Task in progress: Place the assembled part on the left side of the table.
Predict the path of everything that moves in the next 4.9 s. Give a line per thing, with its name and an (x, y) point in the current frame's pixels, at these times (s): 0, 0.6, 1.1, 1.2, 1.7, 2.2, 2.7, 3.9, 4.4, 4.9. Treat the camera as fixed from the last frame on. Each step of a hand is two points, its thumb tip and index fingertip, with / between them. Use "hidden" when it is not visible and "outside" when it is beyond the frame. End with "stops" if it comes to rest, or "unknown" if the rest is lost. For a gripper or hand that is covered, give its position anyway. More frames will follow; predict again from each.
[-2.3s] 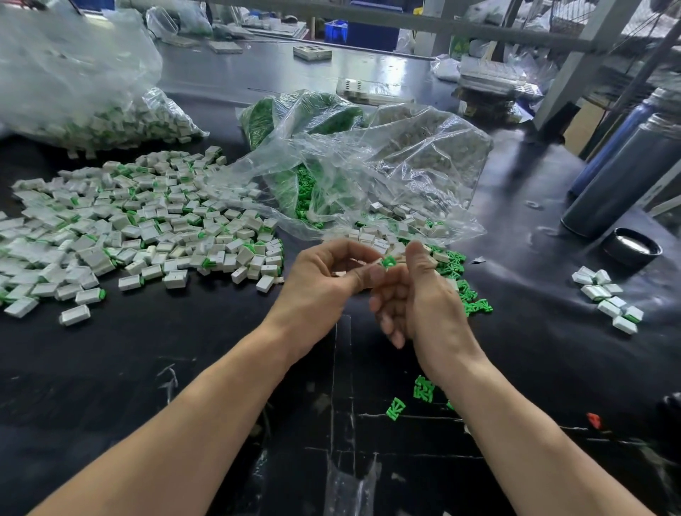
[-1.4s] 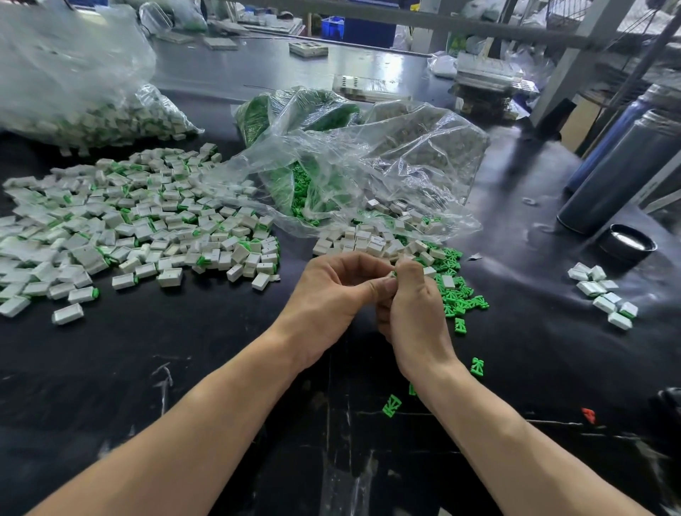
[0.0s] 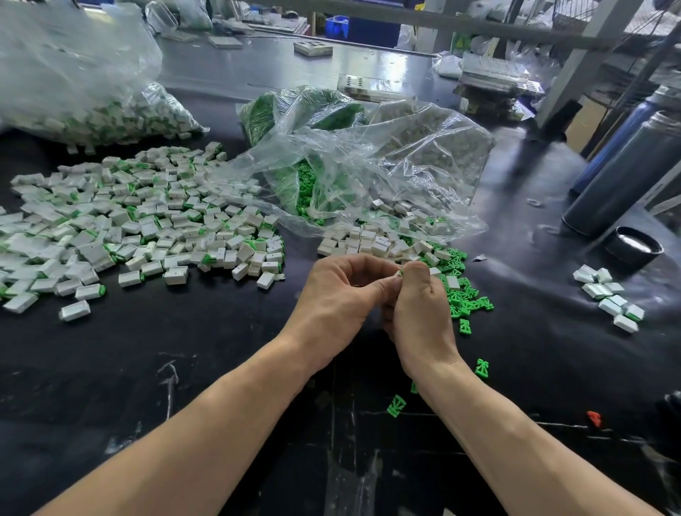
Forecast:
white tile with green insert: (396, 275) (388, 266) (373, 263) (375, 263) hidden hidden hidden hidden hidden hidden
small white plastic tile: hidden hidden hidden hidden hidden (328, 265) (328, 265) (354, 261) (375, 261) (377, 261)
left hand: (398, 282)/(396, 280) (389, 275)/(388, 271) (378, 272)/(375, 261) (378, 271)/(373, 262) (335, 263)/(335, 263) (262, 239)/(265, 235) (334, 265)/(335, 251) (367, 268)/(359, 251) (375, 264)/(371, 255) (381, 265)/(375, 257)
right hand: (402, 265)/(365, 275) (414, 240)/(371, 282) (380, 263)/(377, 262) (383, 261)/(379, 264) (392, 261)/(389, 268) (431, 256)/(428, 261) (419, 272)/(439, 278) (389, 262)/(388, 247) (398, 256)/(398, 246) (404, 251)/(398, 237)

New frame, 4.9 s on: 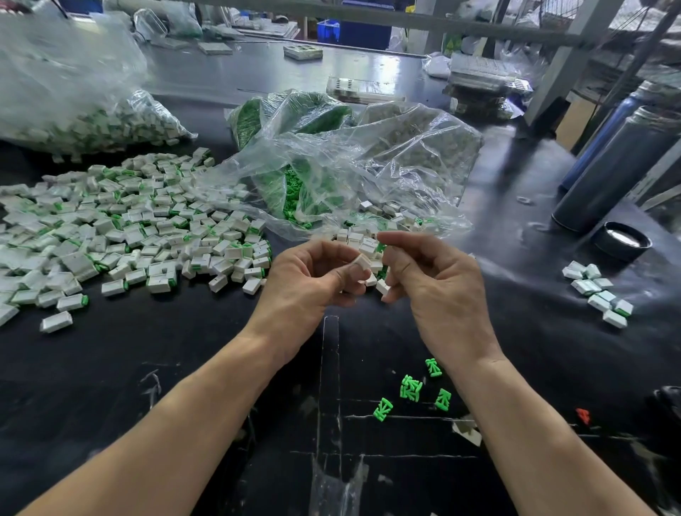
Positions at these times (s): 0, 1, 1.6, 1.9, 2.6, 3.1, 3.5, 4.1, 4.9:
small white plastic tile: (362, 264) (360, 273) (358, 268) (373, 271) (377, 277) (374, 280) (377, 278) (357, 277) hidden
green plastic character insert: (381, 249) (365, 270) (362, 266) (379, 269) (381, 274) (379, 275) (382, 273) hidden hidden
left hand: (365, 267)/(359, 260) (363, 276)/(360, 270) (357, 275)/(356, 269) (374, 274)/(371, 273) (383, 284)/(380, 281) (382, 284)/(379, 282) (389, 279)/(380, 278) (371, 279)/(364, 268) (263, 247)/(250, 235)
right hand: (388, 253)/(381, 238) (372, 268)/(371, 268) (369, 267)/(365, 275) (391, 241)/(358, 297) (387, 253)/(347, 284) (384, 265)/(353, 296) (391, 257)/(360, 301) (367, 264)/(363, 275) (369, 267)/(369, 298)

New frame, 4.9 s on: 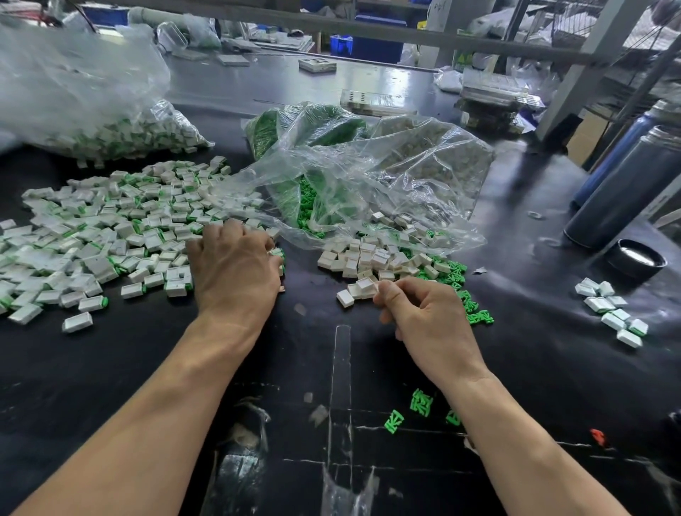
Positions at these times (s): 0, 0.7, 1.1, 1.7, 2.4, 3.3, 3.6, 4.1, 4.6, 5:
small white plastic tile: (345, 299) (346, 296) (344, 287) (355, 295) (362, 278) (369, 279) (368, 282) (370, 283) (375, 282) (371, 288)
green plastic character insert: hidden hidden hidden hidden (397, 267) (379, 273) (377, 278) (377, 276) (379, 279) (375, 286)
left hand: (277, 255)/(265, 243) (360, 293)/(347, 286) (345, 289)/(353, 270) (361, 300)/(366, 292) (365, 282)/(370, 270) (362, 261)/(380, 273) (362, 266)/(374, 280) (369, 281)/(376, 278) (374, 284)/(377, 283) (368, 292)/(373, 290)
right hand: (382, 278)/(381, 308) (412, 296)/(418, 301) (403, 293)/(417, 298) (397, 294)/(404, 285) (402, 268)/(393, 256) (382, 276)/(373, 263) (379, 276)/(370, 263) (378, 280)/(377, 273) (386, 275)/(384, 277) (379, 284)/(377, 287)

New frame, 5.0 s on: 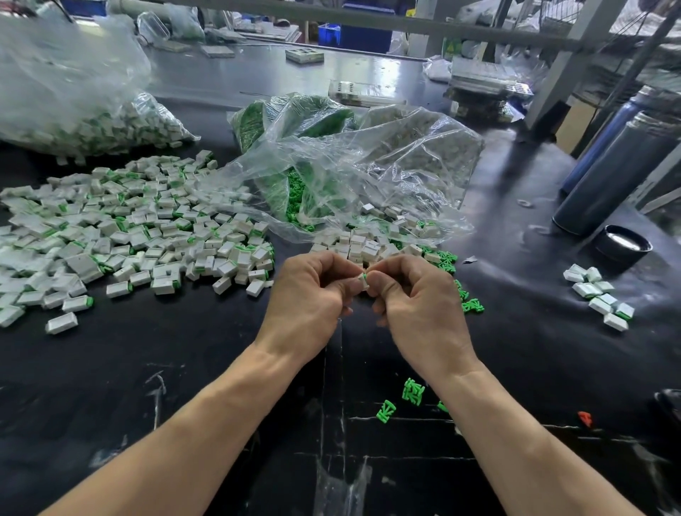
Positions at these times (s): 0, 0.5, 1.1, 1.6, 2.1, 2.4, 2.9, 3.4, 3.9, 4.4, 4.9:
small white plastic tile: (361, 280) (359, 276) (379, 282) (380, 280) (377, 283) (379, 279) (357, 269) (358, 277) hidden hidden hidden
green plastic character insert: (365, 278) (364, 273) (385, 279) (386, 278) (381, 279) (383, 276) (360, 265) hidden hidden hidden hidden
left hand: (358, 283)/(363, 282) (355, 278)/(360, 273) (380, 286)/(379, 283) (381, 286)/(379, 285) (381, 287)/(380, 286) (383, 283)/(382, 284) (361, 275)/(361, 268) (370, 277)/(364, 269) (289, 259)/(286, 248) (253, 260)/(248, 251) (353, 276)/(340, 260)
right hand: (369, 275)/(367, 278) (374, 261)/(366, 277) (392, 256)/(349, 274) (392, 262)/(349, 277) (391, 266)/(351, 292) (391, 261)/(350, 284) (366, 263)/(366, 273) (369, 265)/(368, 273) (362, 277)/(360, 288) (359, 282)/(359, 297) (391, 260)/(389, 274)

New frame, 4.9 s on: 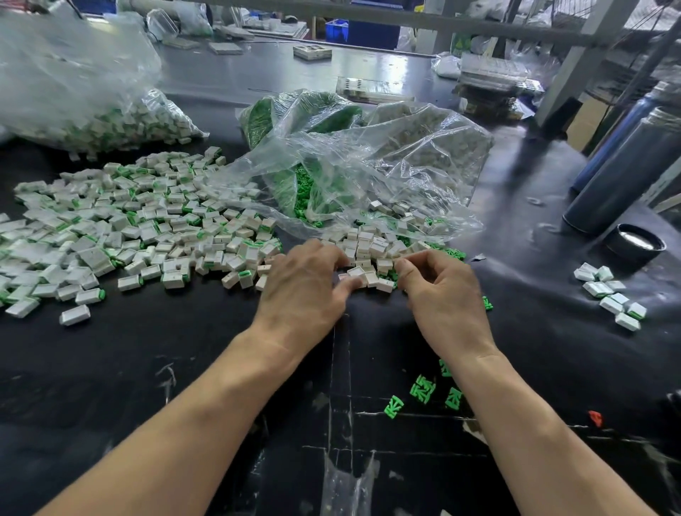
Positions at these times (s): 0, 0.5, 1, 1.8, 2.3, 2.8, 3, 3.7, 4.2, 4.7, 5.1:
small white plastic tile: (355, 275) (349, 276) (361, 260) (371, 273) (376, 273) (365, 279) (366, 278) (366, 281) (370, 269) (387, 275) (385, 278)
green plastic character insert: hidden hidden (401, 266) (379, 263) (380, 263) (376, 277) (377, 278) (371, 279) (376, 268) (393, 272) (391, 274)
left hand: (361, 272)/(348, 256) (364, 270)/(360, 260) (364, 265)/(368, 249) (380, 285)/(370, 271) (383, 285)/(372, 272) (368, 286)/(367, 274) (367, 285)/(371, 273) (362, 287)/(367, 281) (371, 274)/(369, 268) (389, 281)/(387, 278) (392, 282)/(391, 281)
right hand: (399, 257)/(397, 270) (403, 283)/(410, 283) (405, 262)/(405, 264) (386, 260)/(388, 259) (382, 262)/(386, 259) (378, 279)/(381, 282) (378, 282)/(381, 284) (371, 283)/(373, 288) (395, 249)/(382, 276) (400, 251)/(373, 289) (400, 256)/(362, 294)

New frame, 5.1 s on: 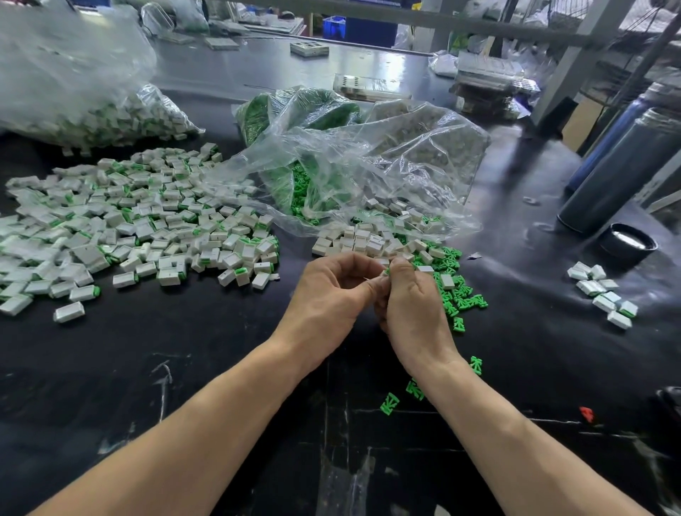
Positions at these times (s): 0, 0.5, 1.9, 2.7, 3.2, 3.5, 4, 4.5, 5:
small white plastic tile: hidden hidden (339, 279) (336, 281) (336, 296) (348, 277) (363, 269) (366, 271) (367, 274)
left hand: (389, 280)/(387, 279) (389, 279)/(386, 278) (271, 267)/(263, 258) (351, 283)/(342, 270) (341, 294)/(341, 287) (354, 283)/(350, 272) (369, 279)/(360, 266) (376, 278)/(364, 269) (374, 286)/(364, 276)
right hand: (397, 254)/(358, 291) (396, 260)/(369, 302) (383, 253)/(398, 312) (397, 279)/(383, 267) (391, 281)/(388, 276) (395, 280)/(395, 278) (382, 256)/(383, 253) (376, 256)/(379, 255) (373, 261)/(379, 260)

